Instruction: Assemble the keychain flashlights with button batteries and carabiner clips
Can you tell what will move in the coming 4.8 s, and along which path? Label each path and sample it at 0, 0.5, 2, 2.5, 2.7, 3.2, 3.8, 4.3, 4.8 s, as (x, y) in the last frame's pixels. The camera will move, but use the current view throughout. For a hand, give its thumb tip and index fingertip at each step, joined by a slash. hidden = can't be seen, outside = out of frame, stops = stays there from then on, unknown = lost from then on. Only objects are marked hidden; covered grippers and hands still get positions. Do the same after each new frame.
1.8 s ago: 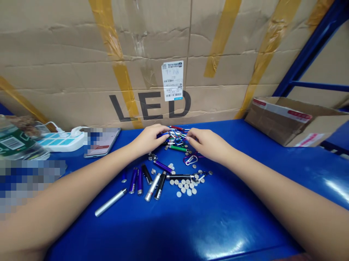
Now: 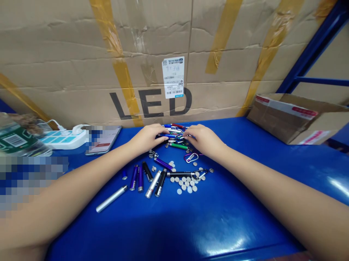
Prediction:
purple flashlight barrel: (164, 165) (164, 165) (170, 149) (171, 149) (170, 150) (170, 148) stops
left hand: (167, 137)/(170, 135) (163, 148)/(165, 150) (179, 154)/(180, 150) (180, 155)/(181, 152) (179, 155)/(181, 151) (178, 150)/(180, 147) (178, 151)/(180, 149) (178, 148)/(179, 145) (178, 149)/(178, 145)
right hand: (187, 136)/(183, 139) (188, 139)/(185, 141) (194, 158)/(192, 158) (186, 148)/(183, 148) (185, 149)/(180, 148) (191, 148)/(188, 147) (187, 152)/(186, 151) (184, 139)/(182, 139) (186, 143)/(183, 139)

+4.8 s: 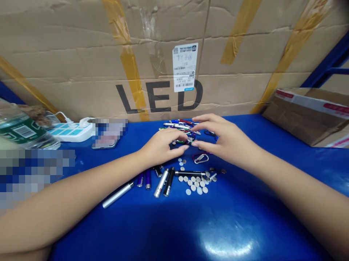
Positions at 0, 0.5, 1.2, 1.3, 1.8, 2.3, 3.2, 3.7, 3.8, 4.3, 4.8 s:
silver button battery: hidden hidden hidden hidden hidden hidden (191, 158) (191, 158) (191, 158) (190, 157) (188, 140)
left hand: (187, 146)/(188, 142) (187, 148)/(188, 144) (182, 141)/(183, 138) (182, 141)/(183, 138) (182, 142)/(183, 139) (183, 142)/(184, 139) (187, 148)/(188, 145) stops
right hand: (197, 141)/(193, 136) (199, 148)/(201, 150) (193, 149)/(191, 149) (191, 153)/(190, 154) (182, 158)/(182, 159) (186, 159)/(185, 159) (191, 140)/(192, 144) (198, 135)/(193, 137) (196, 141)/(194, 143) (191, 155)/(191, 156) (195, 140)/(193, 139)

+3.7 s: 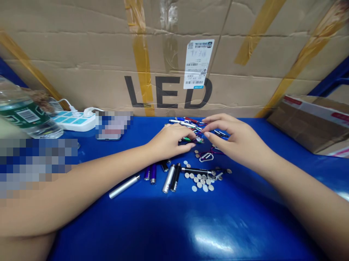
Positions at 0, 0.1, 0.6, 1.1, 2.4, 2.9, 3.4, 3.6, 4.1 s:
purple flashlight barrel: (185, 141) (185, 140) (185, 138) (185, 139) (180, 133) (182, 138) (185, 138) (185, 137) (190, 134)
silver button battery: (197, 155) (197, 155) (197, 154) (198, 137) hidden hidden hidden hidden hidden
left hand: (193, 145)/(195, 141) (193, 144)/(194, 141) (192, 142)/(193, 139) (192, 144)/(194, 141) (188, 136)/(191, 132) (189, 140)/(192, 136) (191, 142)/(194, 138) (191, 141)/(195, 137) (192, 135)/(195, 135)
right hand: (207, 134)/(202, 135) (205, 139)/(201, 141) (197, 153)/(196, 154) (204, 138)/(202, 137) (180, 158)/(177, 159) (202, 136)/(201, 137) (203, 134)/(201, 136) (202, 134)/(201, 136) (202, 136)/(202, 142)

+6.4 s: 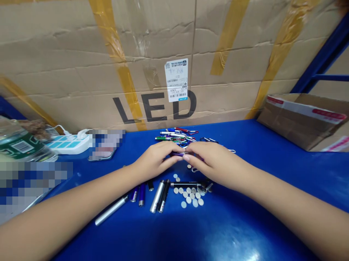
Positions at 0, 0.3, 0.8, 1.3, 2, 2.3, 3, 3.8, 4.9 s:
left hand: (181, 157)/(184, 152) (181, 156)/(184, 151) (181, 155)/(184, 151) (183, 157)/(184, 155) (183, 157)/(181, 155) (185, 160)/(180, 155) (185, 159)/(181, 155) (182, 152)/(183, 149) (180, 151)/(171, 160)
right hand: (184, 156)/(189, 161) (188, 155)/(190, 156) (187, 153)/(190, 154) (186, 154)/(194, 158) (186, 151)/(196, 161) (185, 151)/(194, 161) (191, 150)/(198, 161) (210, 160)/(210, 162) (180, 158)/(191, 157)

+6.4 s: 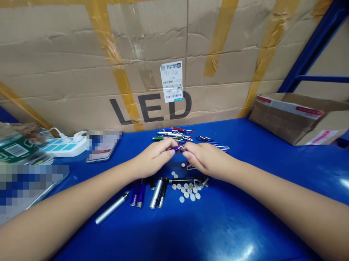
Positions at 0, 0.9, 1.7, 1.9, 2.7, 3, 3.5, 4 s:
purple carabiner clip: (183, 148) (184, 141) (184, 143) (183, 144) (184, 141) (183, 141) (180, 141) (182, 138)
left hand: (174, 151)/(174, 156) (179, 142)/(181, 148) (180, 143)/(182, 147) (180, 144)/(181, 149) (183, 149)/(181, 159) (183, 145)/(181, 158) (183, 144)/(179, 160) (183, 144)/(179, 160)
right hand: (181, 154)/(186, 158) (185, 141)/(195, 159) (186, 150)/(191, 148) (186, 149)/(189, 148) (188, 144)/(191, 142) (187, 144)/(190, 143) (185, 143)/(189, 143) (187, 139)/(193, 141)

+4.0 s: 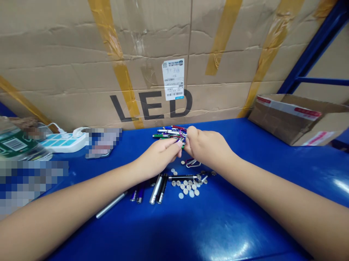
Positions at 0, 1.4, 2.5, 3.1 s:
purple flashlight barrel: (175, 144) (166, 134) (165, 142) hidden
black flashlight barrel: (182, 178) (182, 178) (178, 178) (177, 151)
left hand: (183, 142)/(179, 157) (166, 136)/(168, 133) (170, 185)/(158, 178) (173, 155)/(175, 155)
right hand: (187, 137)/(193, 139) (190, 137)/(187, 138) (188, 181)/(188, 179) (185, 158)/(187, 154)

